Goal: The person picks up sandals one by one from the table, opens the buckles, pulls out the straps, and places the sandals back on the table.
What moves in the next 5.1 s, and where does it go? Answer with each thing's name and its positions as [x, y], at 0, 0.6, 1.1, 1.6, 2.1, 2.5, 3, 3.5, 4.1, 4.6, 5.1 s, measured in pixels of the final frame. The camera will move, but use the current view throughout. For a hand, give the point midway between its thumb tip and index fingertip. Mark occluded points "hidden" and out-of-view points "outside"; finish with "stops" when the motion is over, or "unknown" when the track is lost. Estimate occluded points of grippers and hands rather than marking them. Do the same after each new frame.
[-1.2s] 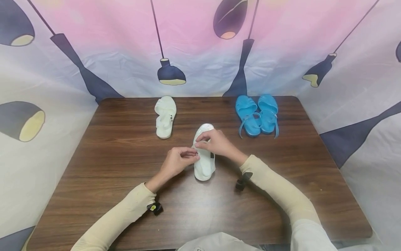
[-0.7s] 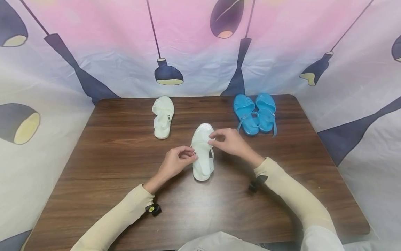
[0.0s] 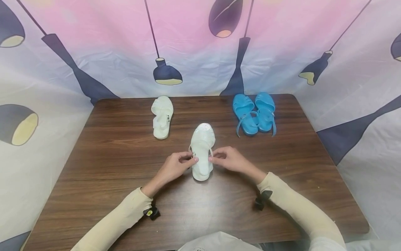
white sandal: [202, 152] [202, 152] [201, 149] [198, 138] [183, 125] [159, 116] [139, 113] [137, 116] [138, 117] [139, 118] hidden
left hand: [191, 157] [192, 158] [190, 156] [183, 143] [166, 129] [143, 120] [123, 118] [122, 120] stops
right hand: [205, 159] [203, 160] [203, 157] [200, 146] [188, 132] [187, 125] [203, 117] [207, 115] [193, 113] [179, 118] [177, 119]

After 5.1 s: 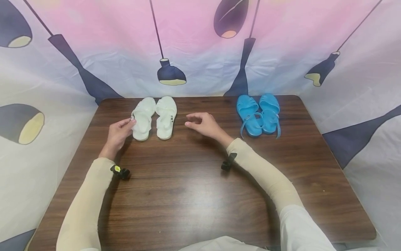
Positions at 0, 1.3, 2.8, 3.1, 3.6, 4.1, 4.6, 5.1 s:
blue sandal: [249, 116] [249, 116] [251, 116] [251, 115] [251, 116] [250, 117] [245, 115] [231, 119]
right hand: [181, 120] [221, 111] [253, 118] [252, 119] [253, 116] [253, 115] [247, 111] [233, 116]

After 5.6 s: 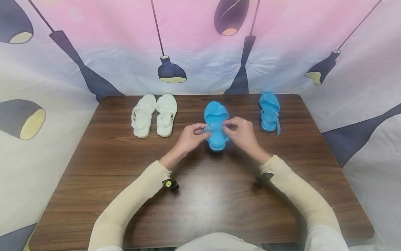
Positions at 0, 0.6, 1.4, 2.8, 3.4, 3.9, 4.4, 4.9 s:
blue sandal: [216, 125] [210, 137] [208, 141] stops
left hand: [205, 130] [198, 141] [196, 149] [189, 155] [191, 154] [192, 153] stops
right hand: [218, 125] [211, 136] [210, 144] [195, 148] stops

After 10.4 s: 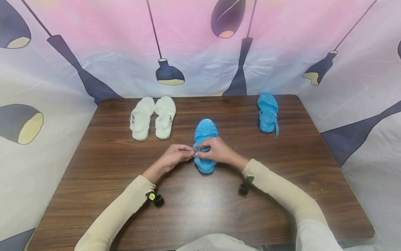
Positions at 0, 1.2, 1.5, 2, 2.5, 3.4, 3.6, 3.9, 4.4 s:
left hand: [189, 153] [191, 147] [188, 143] [180, 149] [183, 153] [198, 150] stops
right hand: [191, 154] [193, 154] [193, 155] [191, 152] [194, 148] [198, 148] stops

